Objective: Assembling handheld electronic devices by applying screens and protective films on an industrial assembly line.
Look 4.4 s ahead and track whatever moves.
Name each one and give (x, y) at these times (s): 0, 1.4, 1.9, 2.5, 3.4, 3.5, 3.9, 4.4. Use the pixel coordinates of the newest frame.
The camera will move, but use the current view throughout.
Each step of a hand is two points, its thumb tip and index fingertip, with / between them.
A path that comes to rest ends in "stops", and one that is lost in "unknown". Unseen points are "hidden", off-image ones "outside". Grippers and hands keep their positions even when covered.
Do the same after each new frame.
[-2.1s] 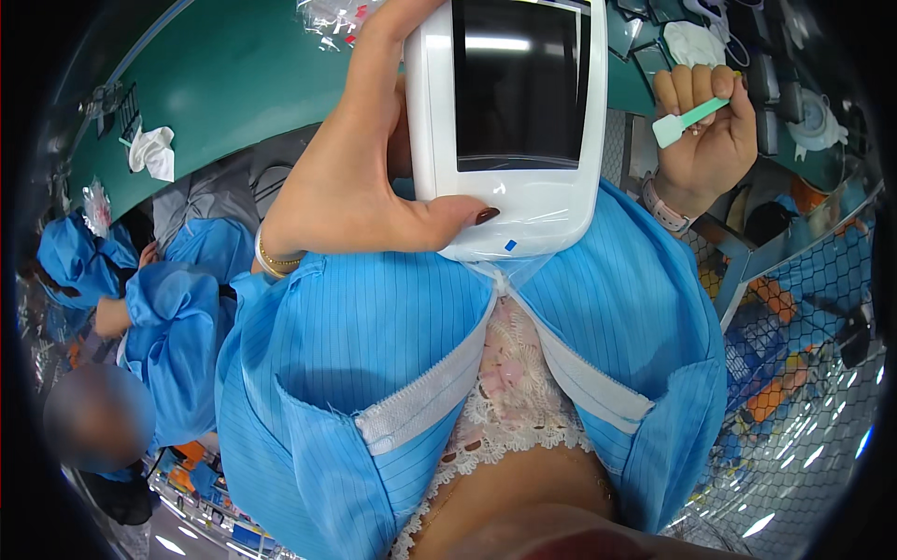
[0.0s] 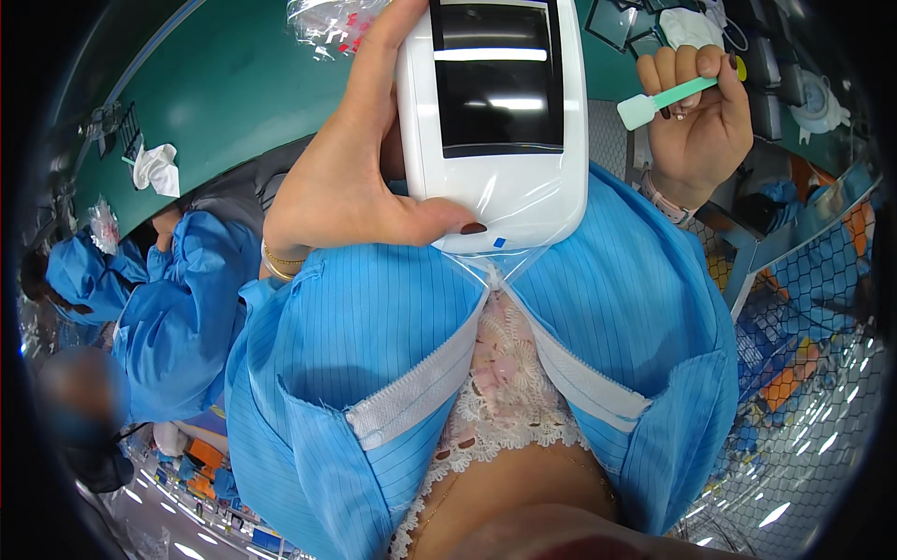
green cleaning swab: hidden (615, 88) (616, 81) (678, 56) (665, 58) (665, 59) (617, 80) (614, 86)
left hand: (497, 234)/outside (498, 217)/outside (479, 232)/outside (505, 227)/outside (472, 220)/outside unknown

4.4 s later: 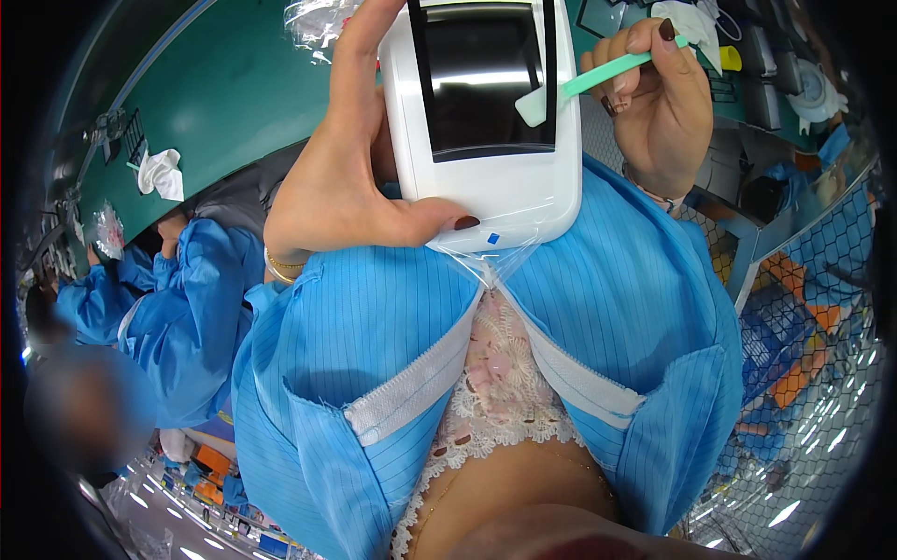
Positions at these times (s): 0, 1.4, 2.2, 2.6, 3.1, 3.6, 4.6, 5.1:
white handheld electronic device: (484, 104) (469, 97) (453, 106) (398, 107) (394, 94) (416, 104) (433, 98) (439, 102)
green cleaning swab: (600, 74) (616, 47) (664, 35) (627, 3) (627, 4) outside outside outside
black-bordered screen cover: (486, 74) (474, 68) (459, 83) (401, 81) (401, 80) (427, 89) (445, 86) (451, 88)
clear protective film with blue tab: (489, 239) (480, 237) (477, 252) (437, 254) (415, 248) (430, 253) (449, 253) (455, 256)
left hand: (499, 223)/outside (491, 205)/outside (439, 243)/(368, 2) (419, 243)/(307, 25) (405, 230)/(301, 15) (417, 234)/(333, 21) (430, 235)/(348, 12) (430, 234)/(354, 14)
right hand: (679, 39)/(636, 52) (689, 34)/(653, 35) (723, 37)/(706, 31) outside outside outside outside outside

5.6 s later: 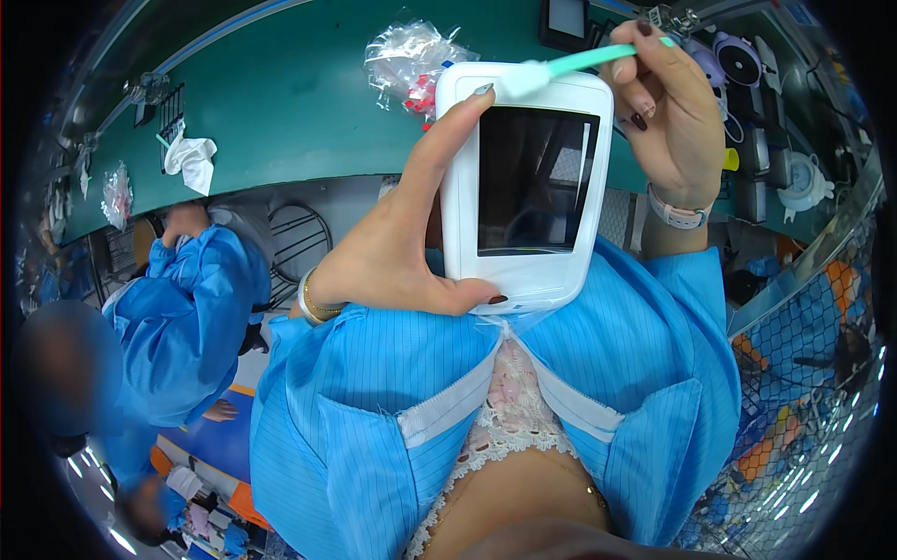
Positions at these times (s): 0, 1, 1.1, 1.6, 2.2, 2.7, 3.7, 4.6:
white handheld electronic device: (523, 189) (530, 193) (531, 196) (525, 184) (545, 182) (548, 180) (532, 186) (535, 182)
green cleaning swab: (582, 60) (623, 81) (632, 73) (721, 102) (678, 138) (671, 142) stops
black-bordered screen cover: (535, 181) (541, 182) (541, 184) (534, 167) (554, 166) (557, 175) (539, 164) (543, 157)
clear protective film with blue tab: (512, 311) (521, 318) (521, 321) (519, 302) (537, 297) (541, 303) (526, 297) (530, 294)
left hand: (484, 291)/(487, 96) (493, 294)/(487, 99) (492, 295)/(487, 102) (492, 278)/(496, 79) (506, 275)/(498, 74) (500, 286)/(501, 78) (494, 277)/(481, 81) (497, 269)/(490, 81)
right hand: (661, 37)/(621, 33) (708, 106)/(662, 80) (715, 103)/(673, 74) (755, 133)/(742, 111) (672, 148)/(675, 128) (682, 158)/(683, 129) (688, 149)/(687, 122) (599, 294)/(598, 242)

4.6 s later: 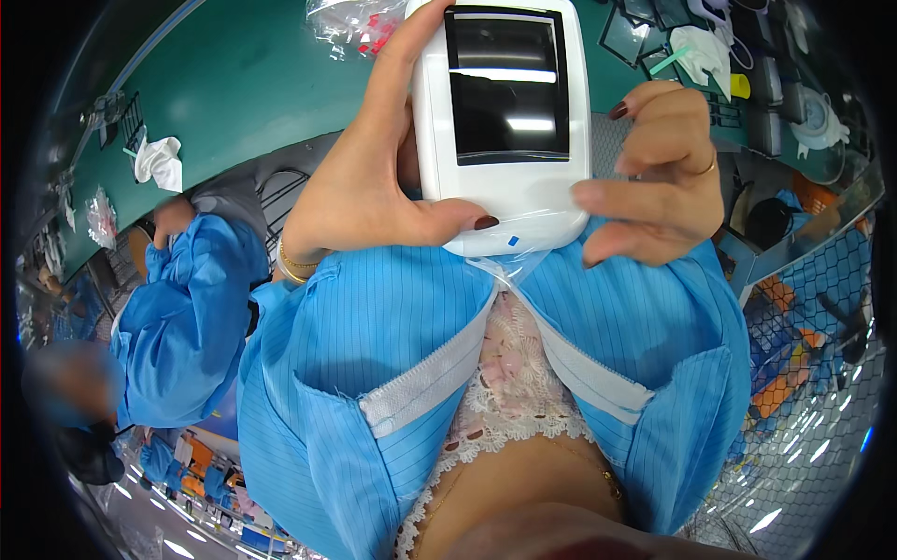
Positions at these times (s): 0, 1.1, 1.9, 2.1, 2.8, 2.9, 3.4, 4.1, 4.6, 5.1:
white handheld electronic device: (502, 115) (503, 125) (499, 127) (500, 126) (496, 119) (492, 116) (509, 128) (499, 151) (505, 157) (500, 137)
black-bordered screen cover: (509, 84) (511, 95) (505, 100) (505, 96) (501, 92) (497, 90) (517, 103) (503, 133) (509, 139) (506, 115)
clear protective film with blue tab: (510, 248) (522, 260) (517, 264) (514, 265) (510, 254) (508, 252) (525, 271) (510, 295) (513, 301) (506, 113)
left hand: (469, 222)/(433, 8) (486, 255)/(430, 18) (470, 245)/(430, 18) (470, 241)/(425, 13) (468, 227)/(422, 16) (466, 225)/(419, 14) (480, 238)/(434, 15) (516, 261)/(424, 35) (524, 251)/(431, 40) (477, 230)/(421, 23)
right hand: (594, 242)/(586, 182) (569, 254)/(565, 233) (569, 260)/(563, 234) (569, 263)/(564, 233) (564, 260)/(557, 225) (561, 257)/(553, 222) (575, 273)/(573, 240) (568, 292)/(553, 267) (569, 298)/(555, 270) (576, 115)/(608, 35)

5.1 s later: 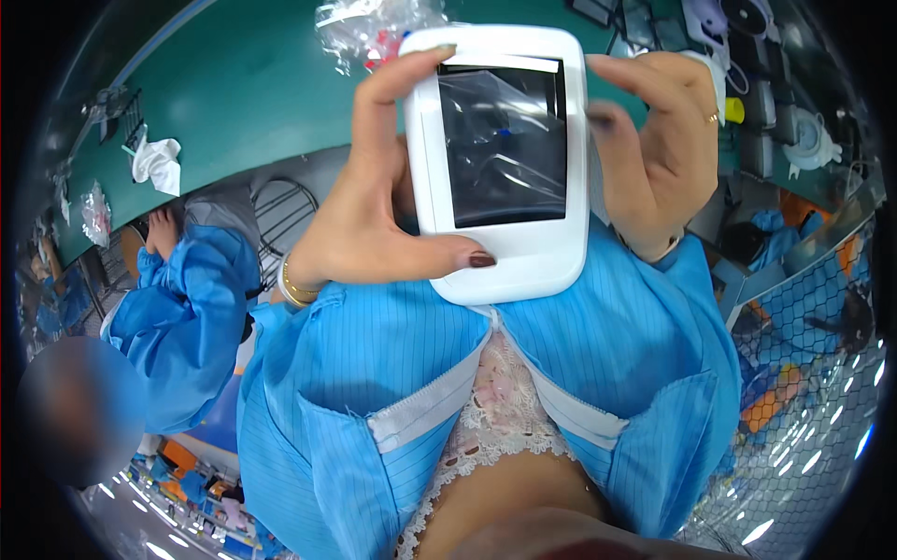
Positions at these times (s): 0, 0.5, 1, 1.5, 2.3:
white handheld electronic device: (498, 161) (452, 127) (482, 135) (514, 149) (517, 60)
black-bordered screen cover: (505, 140) (459, 108) (495, 130) (529, 150) (641, 114)
clear protective film with blue tab: (505, 139) (460, 94) (497, 120) (529, 145) (641, 114)
left hand: (473, 250)/(428, 46) (447, 201)/(381, 32) (466, 195)/(454, 72) (490, 208)/(500, 80) (515, 98)/(510, 18)
right hand: (571, 142)/(606, 66) (512, 37)/outside (531, 90)/(536, 70) (574, 127)/(576, 114) (697, 120)/(690, 113)

